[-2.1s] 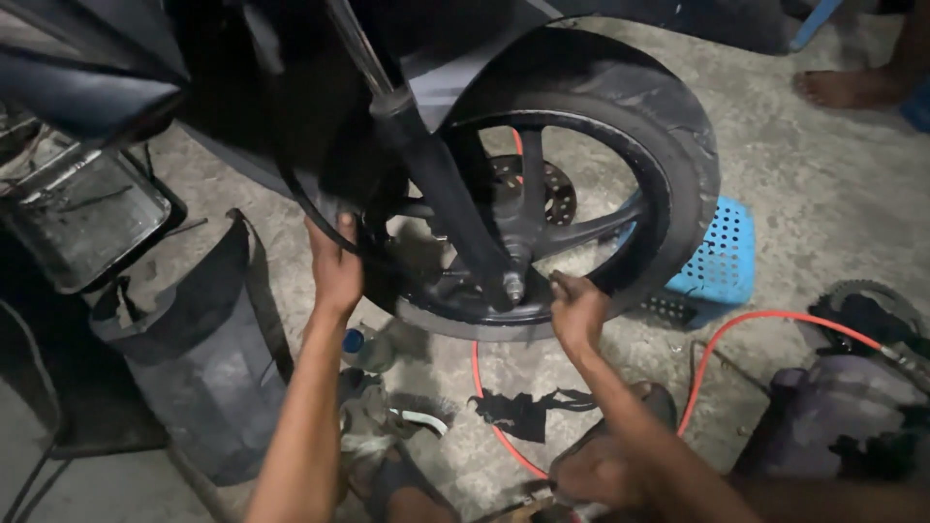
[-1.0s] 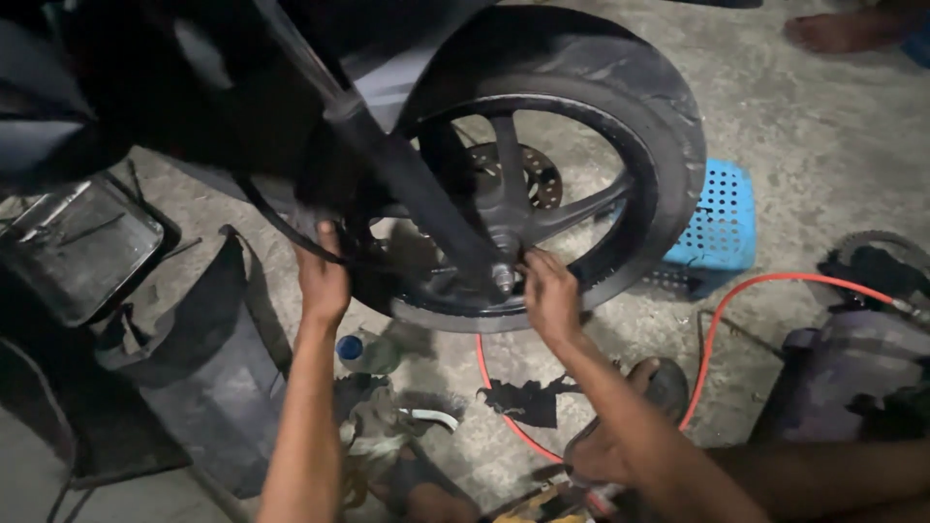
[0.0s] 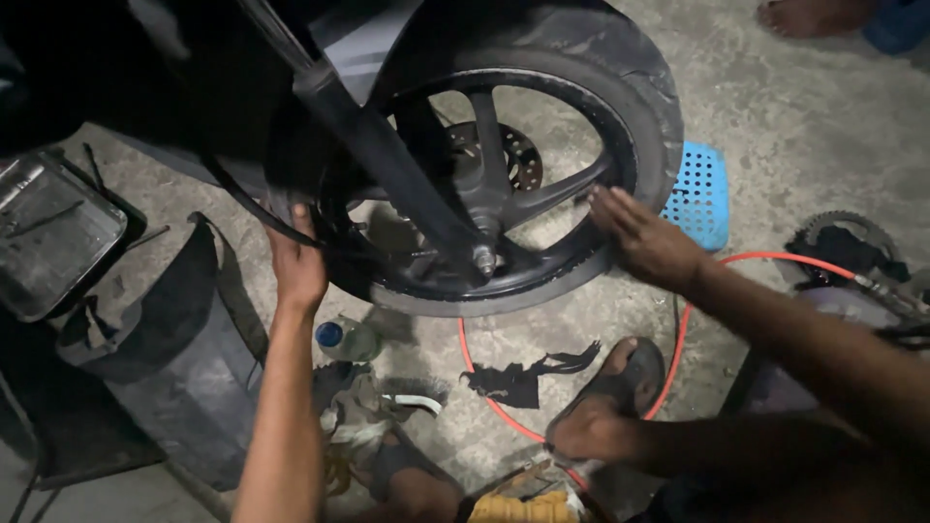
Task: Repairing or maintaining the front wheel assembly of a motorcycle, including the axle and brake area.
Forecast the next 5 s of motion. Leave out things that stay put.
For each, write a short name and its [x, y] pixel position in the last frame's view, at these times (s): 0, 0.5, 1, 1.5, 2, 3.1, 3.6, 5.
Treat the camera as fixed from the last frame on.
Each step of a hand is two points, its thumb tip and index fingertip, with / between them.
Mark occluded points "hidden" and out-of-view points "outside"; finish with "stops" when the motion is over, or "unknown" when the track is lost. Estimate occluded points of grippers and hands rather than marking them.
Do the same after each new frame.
small black rag: [599, 212] [571, 268] [558, 268] [565, 260] [567, 259] [512, 275] [543, 267] [536, 284]
left hand: [301, 198]/[266, 184] [305, 194]/[261, 183] [301, 196]/[270, 178] [301, 195]/[271, 175] [308, 190]/[279, 179] [307, 193]/[272, 177] [303, 195]/[257, 176] [302, 241]/[278, 225]
right hand: [605, 244]/[586, 212] [579, 266]/[562, 240] [563, 260]/[555, 256] [561, 241]/[565, 242] [566, 240]/[579, 247] [517, 291]/[514, 291] [561, 268]/[560, 267] [549, 271]/[554, 277]

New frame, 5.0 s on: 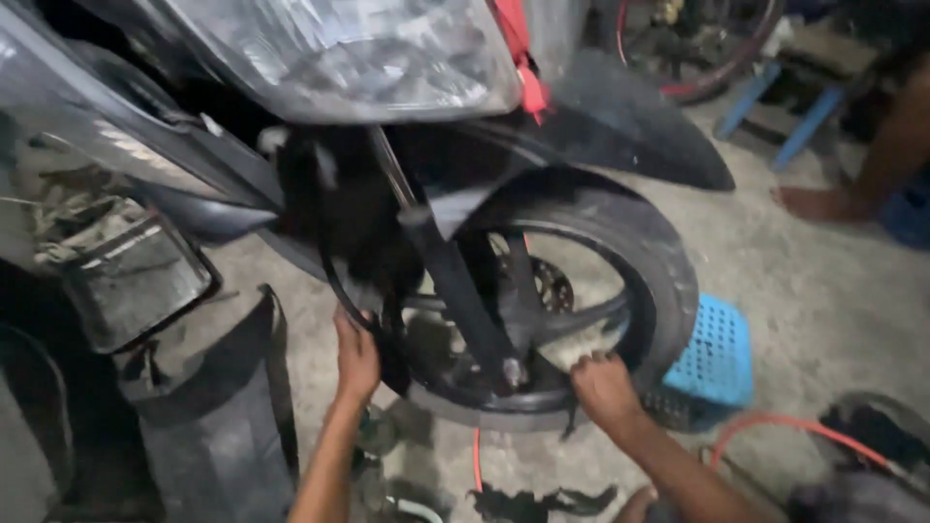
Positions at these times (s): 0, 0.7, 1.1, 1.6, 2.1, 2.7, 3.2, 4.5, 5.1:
small black rag: [565, 385] [576, 371] [572, 384] [570, 376] [569, 371] [554, 372] [552, 361] [598, 362] [592, 367]
left hand: [366, 313]/[347, 296] [377, 284]/[339, 263] [400, 333]/[365, 323] [382, 311]/[346, 289] [388, 313]/[354, 286] [392, 312]/[362, 289] [392, 316]/[363, 292] [390, 310]/[362, 282] [391, 308]/[353, 277]
right hand: [579, 374]/[583, 381] [587, 370]/[589, 376] [581, 392]/[588, 393] [580, 367]/[591, 372] [568, 371]/[566, 362] [559, 362]/[569, 357] [564, 363]/[566, 359] [610, 356]/[612, 355] [602, 367]/[602, 366]

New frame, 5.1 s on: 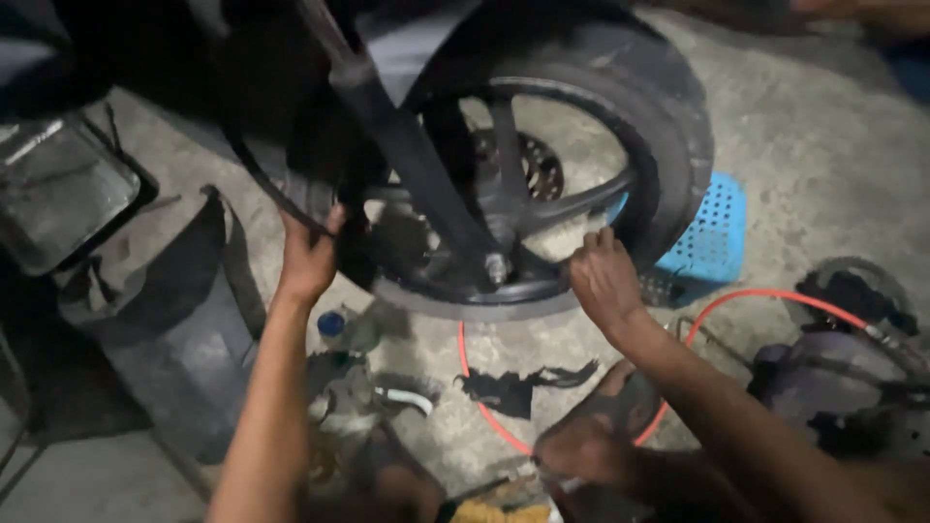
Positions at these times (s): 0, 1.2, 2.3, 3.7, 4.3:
small black rag: [573, 264] [546, 269] [560, 264] [528, 248] [601, 238]
left hand: [344, 210]/[293, 177] [345, 213]/[315, 180] [334, 215]/[314, 186] [340, 211]/[312, 178] [335, 214]/[305, 184]
right hand: [583, 263]/[583, 262] [569, 270]/[568, 266] [582, 285]/[583, 289] [527, 242]/[535, 232] [600, 230]/[605, 234]

